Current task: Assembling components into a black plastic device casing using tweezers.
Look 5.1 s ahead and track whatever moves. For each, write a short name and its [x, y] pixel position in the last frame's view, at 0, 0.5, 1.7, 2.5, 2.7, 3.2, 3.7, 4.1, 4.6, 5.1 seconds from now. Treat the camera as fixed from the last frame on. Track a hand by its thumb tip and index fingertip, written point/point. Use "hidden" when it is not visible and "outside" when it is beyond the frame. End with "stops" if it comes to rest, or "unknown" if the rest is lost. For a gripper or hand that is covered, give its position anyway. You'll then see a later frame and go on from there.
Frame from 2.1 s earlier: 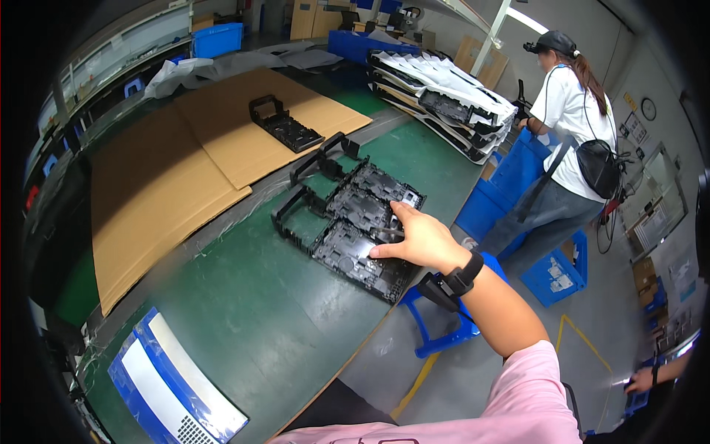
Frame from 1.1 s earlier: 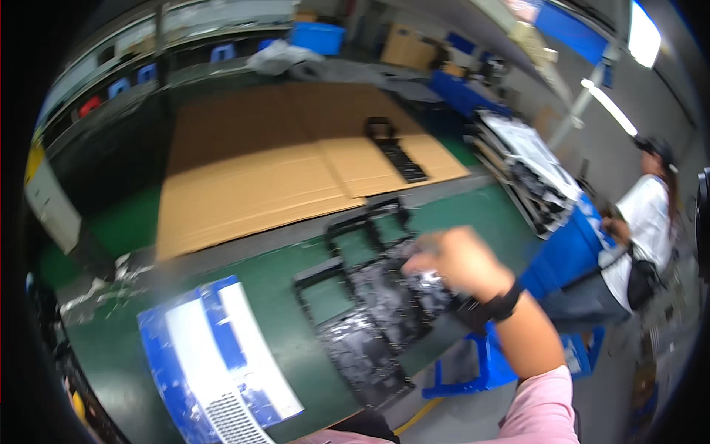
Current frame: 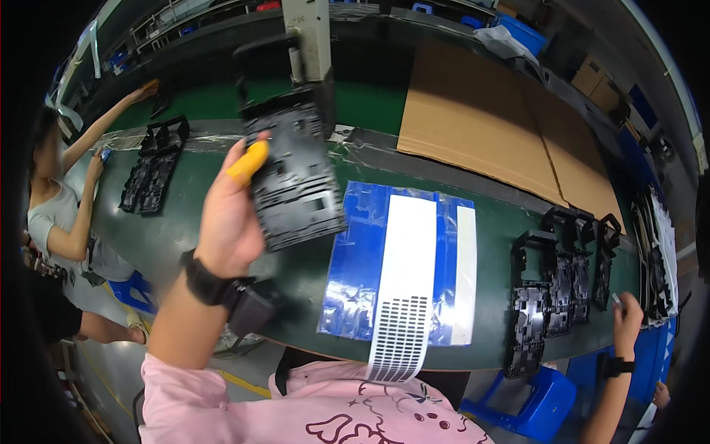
black plastic device casing: [288, 155] [325, 180] [368, 202] [374, 217] [378, 220] [374, 217] [381, 216] [347, 193] [363, 211] [391, 237]
metal tweezers: [617, 301] hidden [467, 297] [453, 297] [446, 297] [444, 297] [458, 296] [470, 301] [469, 301] [453, 292]
left hand: [255, 149]/[266, 136] [343, 166]/[355, 147] [334, 187]/[354, 171] [362, 226]/[376, 204] [365, 242]/[379, 213] [365, 244]/[379, 212] [376, 293]/[364, 210] [304, 194]/[328, 167] [332, 200]/[352, 182] [373, 253]/[389, 227]
right hand: [622, 308]/[627, 299] [534, 318]/[485, 331] [444, 294]/[449, 288] [442, 301]/[445, 289] [418, 302]/[426, 284] [418, 296]/[426, 281] [441, 295]/[449, 275] [445, 297]/[450, 288] [446, 297]/[452, 286] [428, 291]/[437, 271]

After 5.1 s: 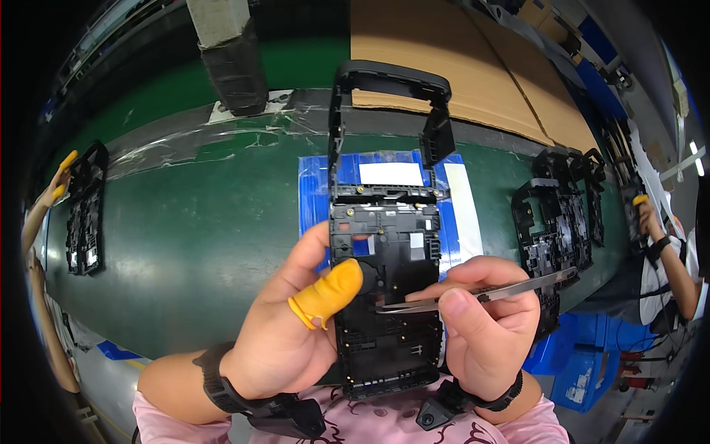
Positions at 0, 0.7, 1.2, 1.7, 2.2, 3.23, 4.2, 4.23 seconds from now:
black plastic device casing: [386, 250] [371, 248] [384, 239] [132, 115] [129, 114] [117, 111] stops
black plastic device casing: [539, 246] [539, 246] [539, 246] [539, 246] [539, 246] [256, 181] [260, 192] [260, 193]
metal tweezers: [483, 294] [469, 299] [471, 296] [560, 311] [587, 341] [453, 298] [460, 273] [460, 272]
left hand: [357, 268]/[366, 217] [350, 273]/[352, 217] [363, 314]/[351, 221] [92, 124]/[112, 116] [525, 313]/[488, 315] [219, 161]/[241, 138] [212, 183]/[254, 156] [215, 185]/[255, 157]
right hand: [447, 301]/[453, 269] [433, 300]/[438, 278] [436, 300]/[439, 272] [564, 307]/[560, 279] [589, 345]/[589, 323] [420, 301]/[425, 282] [426, 275]/[426, 260] [426, 275]/[428, 261]

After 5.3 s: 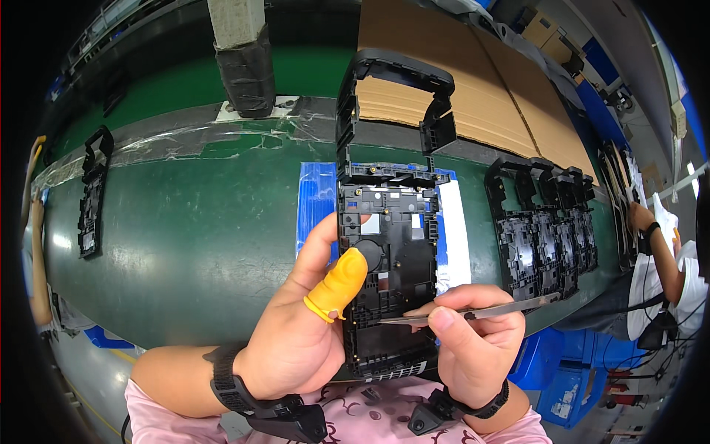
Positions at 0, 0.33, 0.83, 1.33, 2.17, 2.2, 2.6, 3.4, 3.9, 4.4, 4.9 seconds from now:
black plastic device casing: [390, 233] [393, 222] [351, 204] [378, 214] [411, 255] [413, 255] [413, 250] [281, 107] [237, 63] stops
black plastic device casing: [516, 235] [516, 235] [516, 235] [516, 235] [516, 235] [516, 235] [516, 235] [516, 235] [514, 242] [343, 177] [318, 206]
metal tweezers: [472, 313] [493, 303] [489, 290] [505, 296] [478, 309] [479, 309] [485, 305] [565, 342] [563, 361] [485, 301] [467, 286]
left hand: [357, 248]/[373, 209] [382, 319]/[342, 193] [272, 191]/[304, 149] [320, 214]/[346, 188] [366, 272]/[385, 238] [366, 272]/[385, 239] [382, 327]/[368, 243] [304, 191]/[301, 190] [504, 241]/[490, 248] [324, 158]/[342, 140] [291, 187]/[295, 155]
right hand: [437, 316]/[442, 296] [480, 306]/[484, 289] [461, 291]/[462, 277] [486, 298]/[488, 281] [446, 312]/[450, 289] [445, 312]/[450, 288] [467, 311]/[474, 287] [561, 337]/[564, 328] [554, 359]/[558, 348] [450, 305]/[454, 288] [436, 287]/[437, 276]

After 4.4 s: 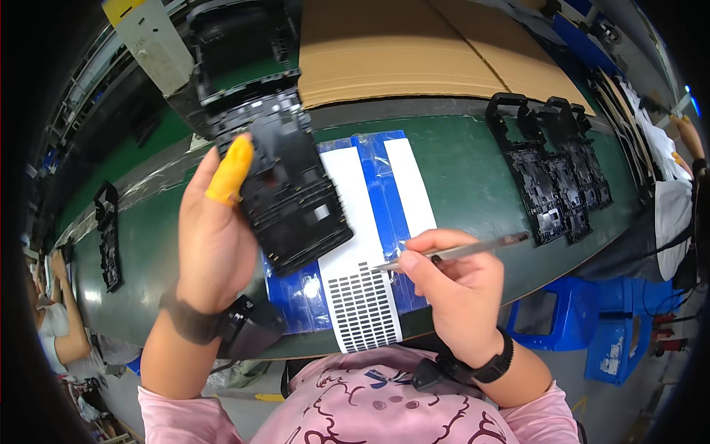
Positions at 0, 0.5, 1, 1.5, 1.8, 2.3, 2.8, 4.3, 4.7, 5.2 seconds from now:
black plastic device casing: [272, 161] [264, 192] [310, 212] [306, 211] [303, 210] [303, 208] [247, 184] [291, 217] [205, 289] hidden
metal tweezers: [453, 253] [436, 241] [396, 274] [396, 278] [396, 277] [399, 273] [439, 251] [390, 251] [523, 264] [542, 279]
left hand: [236, 150]/[257, 131] [226, 181]/[239, 155] [262, 212]/[300, 187] unknown
right hand: [410, 262]/[413, 244] [402, 248]/[402, 235] [363, 279]/[366, 258] [358, 286]/[361, 264] [359, 286]/[361, 262] [367, 278]/[369, 257] [401, 257]/[404, 243] [352, 259]/[353, 237] [509, 269]/[507, 251] [532, 275]/[532, 264]

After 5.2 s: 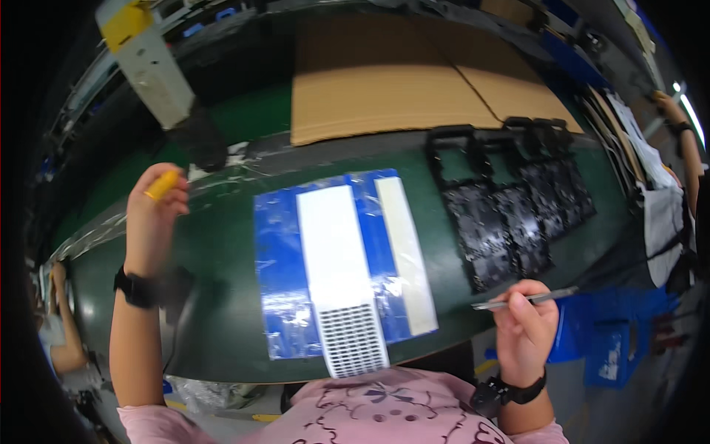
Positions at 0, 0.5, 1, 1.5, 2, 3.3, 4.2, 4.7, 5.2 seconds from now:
black plastic device casing: [475, 216] [477, 208] [253, 224] [273, 233] [287, 243] [237, 216] [304, 253] [310, 259] [310, 256]
metal tweezers: [525, 300] [505, 334] [437, 286] [435, 280] [443, 282] [431, 279] [417, 292] [389, 291] [389, 289]
left hand: [173, 176]/[183, 174] [457, 209]/[443, 225] [185, 224]/[215, 183] [243, 241]/[259, 212] [251, 246]/[279, 223] [214, 253]/[220, 199] [262, 253]/[292, 229] [268, 266]/[306, 244] [268, 266]/[306, 244]
right hand: [515, 297]/[515, 287] [472, 346]/[474, 329] [403, 292]/[404, 278] [404, 285]/[404, 274] [419, 288]/[418, 273] [401, 285]/[403, 271] [397, 296]/[396, 273] [359, 296]/[360, 275] [358, 295]/[359, 274]

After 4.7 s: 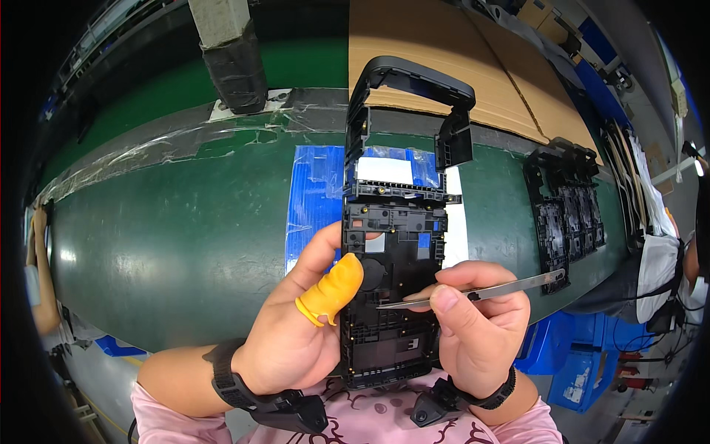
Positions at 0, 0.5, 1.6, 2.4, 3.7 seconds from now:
black plastic device casing: [394, 246] [394, 243] [140, 244] hidden hidden
black plastic device casing: [549, 225] [549, 225] [549, 225] [554, 234] [333, 184]
metal tweezers: [475, 294] [475, 292] [577, 297] [575, 354] [482, 288]
left hand: [346, 250]/[376, 225] [346, 250]/[376, 225] [108, 215]/[137, 197] [556, 239]/[536, 246] [282, 179]/[314, 147]
right hand: [440, 296]/[442, 271] [439, 295]/[440, 270] [578, 292]/[575, 279] [563, 352]/[568, 339] [455, 288]/[455, 275]

